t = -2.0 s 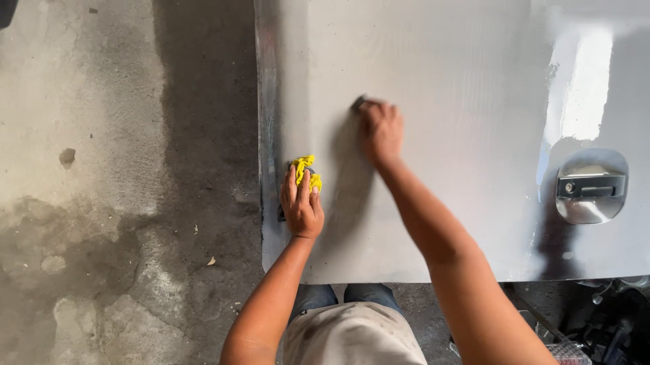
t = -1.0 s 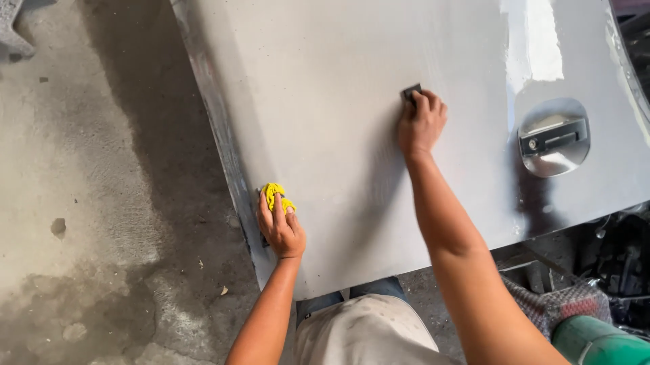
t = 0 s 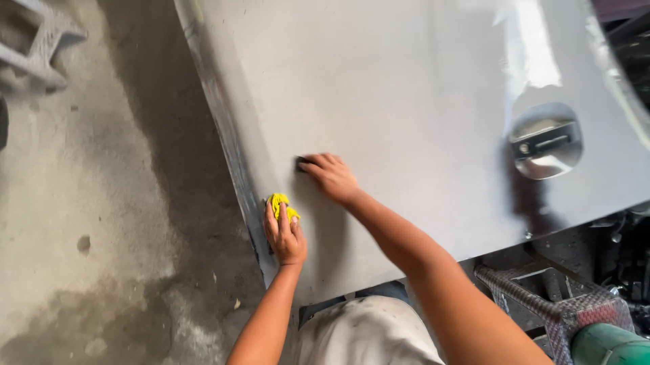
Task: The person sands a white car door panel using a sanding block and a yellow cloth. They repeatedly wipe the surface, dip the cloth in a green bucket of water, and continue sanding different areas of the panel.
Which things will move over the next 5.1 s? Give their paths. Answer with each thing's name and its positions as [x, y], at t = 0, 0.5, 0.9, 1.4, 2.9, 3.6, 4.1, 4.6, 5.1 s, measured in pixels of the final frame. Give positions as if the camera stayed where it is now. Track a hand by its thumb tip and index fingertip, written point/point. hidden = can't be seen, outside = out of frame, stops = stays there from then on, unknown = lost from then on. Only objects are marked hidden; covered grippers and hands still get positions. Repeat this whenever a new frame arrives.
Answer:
yellow and grey cloth: [281, 208] [310, 216] [310, 212] [353, 178] [398, 131] [397, 129] [403, 155] [330, 207] [402, 229]
dark sanding block: [303, 164] [325, 187] [417, 133] [419, 114] [425, 44] [427, 120] [431, 141] [415, 180] [445, 251]
left hand: [294, 217]/[282, 202] [321, 238]/[317, 217] [321, 225]/[311, 207] [361, 192]/[354, 173] [404, 147]/[402, 125] [405, 145]/[402, 124] [409, 174]/[408, 152] [337, 223]/[336, 205] [401, 229]/[402, 219]
right hand: [310, 176]/[302, 164] [334, 196]/[325, 186] [418, 148]/[415, 136] [423, 123]/[421, 115] [425, 65]/[425, 41] [434, 145]/[430, 120] [437, 167]/[434, 143] [416, 201]/[411, 186] [446, 258]/[442, 244]

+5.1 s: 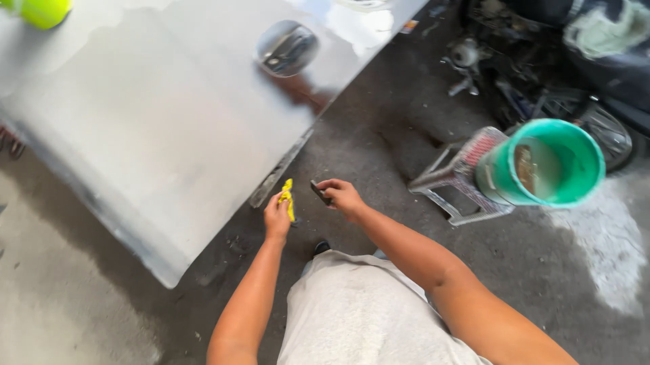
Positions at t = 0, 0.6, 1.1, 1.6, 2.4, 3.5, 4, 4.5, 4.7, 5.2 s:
yellow and grey cloth: [287, 201] [512, 186] [584, 169] [621, 167] [569, 147] [545, 173] [540, 161] [540, 145] [537, 145] [541, 158]
dark sanding block: [321, 193] [515, 200] [601, 188] [620, 177] [540, 156] [567, 161] [578, 157] [604, 144] [541, 166] outside
left hand: [285, 201]/[284, 194] [511, 187]/[516, 179] [588, 167]/[588, 160] [625, 167]/[626, 158] [569, 173]/[554, 158] [540, 151]/[527, 157] [533, 152]/[519, 158] [542, 147]/[529, 154] [534, 151]/[519, 158] [537, 139]/[523, 145]
right hand: [324, 197]/[316, 190] [518, 194]/[525, 184] [598, 186]/[603, 177] [608, 173]/[621, 155] [543, 160]/[537, 155] [570, 166]/[565, 155] [577, 162]/[572, 153] [601, 145]/[602, 136] [545, 172]/[540, 166] [638, 142]/[635, 131]

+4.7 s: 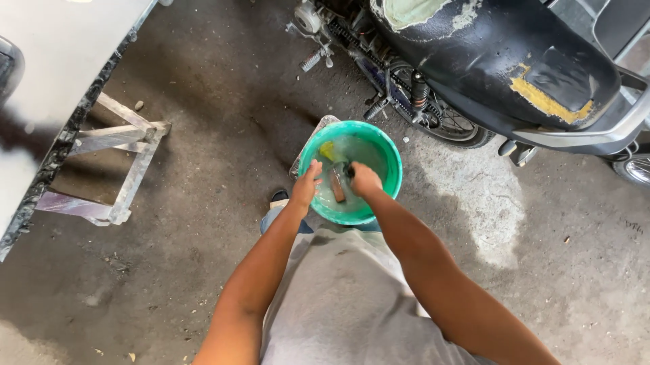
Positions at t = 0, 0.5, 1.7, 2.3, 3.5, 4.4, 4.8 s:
yellow and grey cloth: [328, 153] [340, 164] [310, 172] [313, 177] [315, 182] [333, 172] [342, 177]
dark sanding block: [349, 170] [371, 171] [337, 171] [341, 181] [334, 187] [346, 193] [357, 188]
left hand: [312, 165]/[320, 166] [325, 146]/[328, 148] [330, 160]/[328, 155] [323, 183]/[312, 173] [312, 172]/[311, 170] [340, 163]/[335, 160] [343, 165]/[341, 165]
right hand: [353, 178]/[349, 170] [357, 168]/[356, 153] [334, 178]/[329, 162] [348, 196]/[347, 195] [333, 191]/[332, 186] [341, 161]/[331, 166] [348, 167]/[352, 166]

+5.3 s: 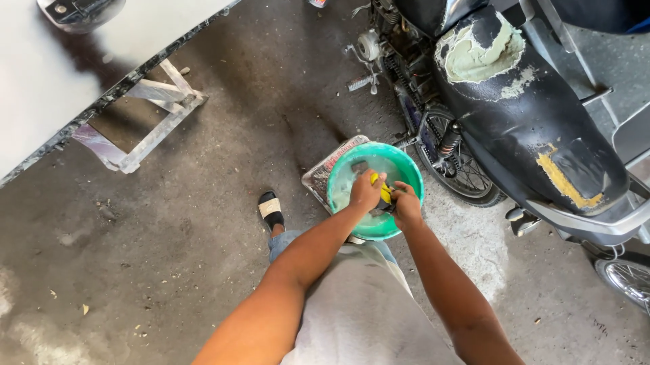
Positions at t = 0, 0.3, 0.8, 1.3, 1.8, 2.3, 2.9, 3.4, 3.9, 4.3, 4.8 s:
yellow and grey cloth: [381, 188] [371, 184] [284, 128] [192, 76] [127, 54] [83, 24] [36, 25] outside outside outside [0, 11]
dark sanding block: [392, 199] [386, 187] [295, 129] [212, 73] [165, 17] [120, 9] outside outside outside outside outside
left hand: [385, 174]/[377, 177] [382, 187]/[374, 173] [289, 125]/[288, 115] [195, 68]/[191, 65] [136, 53]/[116, 47] [90, 23]/[57, 19] [48, 23]/[15, 24] outside outside outside [16, 11]/outside
right hand: [393, 192]/[395, 181] [382, 182]/[382, 178] [297, 124]/[296, 119] [211, 66]/[213, 62] [163, 21]/[167, 18] [116, 13]/[121, 5] outside outside outside outside outside

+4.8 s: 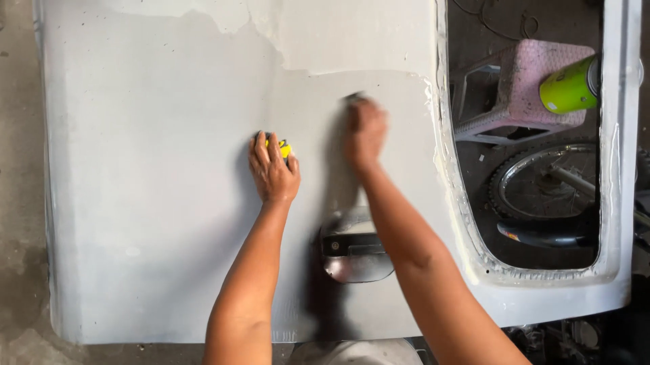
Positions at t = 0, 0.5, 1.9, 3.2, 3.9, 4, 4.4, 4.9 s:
yellow and grey cloth: [277, 149] [278, 139] [290, 127] [291, 137] stops
dark sanding block: [355, 101] [353, 85] [408, 68] [324, 118] [372, 92] [410, 89] [423, 102] [405, 97]
left hand: [290, 155]/[273, 136] [290, 144]/[275, 128] [304, 132]/[288, 117] [304, 145]/[292, 129] stops
right hand: [357, 121]/[353, 107] [357, 111]/[353, 92] [405, 79]/[397, 79] [338, 142]/[326, 125] [380, 119]/[371, 98] [402, 106]/[403, 89] [423, 120]/[419, 105] [408, 116]/[404, 100]

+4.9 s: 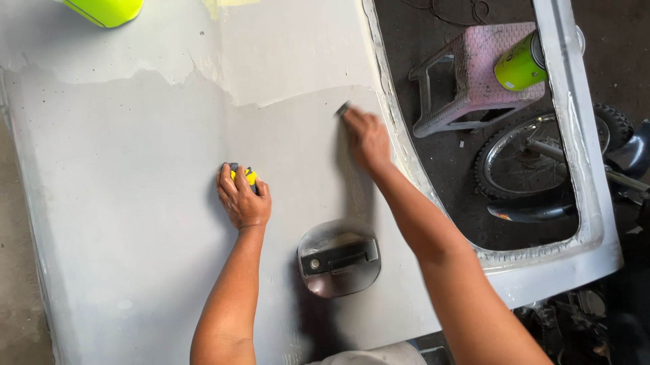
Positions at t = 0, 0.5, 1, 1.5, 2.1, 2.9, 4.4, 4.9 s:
yellow and grey cloth: [244, 177] [278, 169] [276, 175] stops
dark sanding block: [344, 112] [356, 96] [364, 124] [360, 142] [334, 198] [373, 135] [337, 126] [327, 126]
left hand: [256, 181]/[240, 168] [292, 186]/[285, 158] [287, 187]/[273, 162] stops
right hand: [353, 129]/[344, 114] [364, 116]/[359, 100] [368, 135]/[364, 126] [365, 154]/[361, 144] [352, 212]/[337, 201] [375, 147]/[373, 136] [343, 142]/[337, 132] [339, 139]/[328, 128]

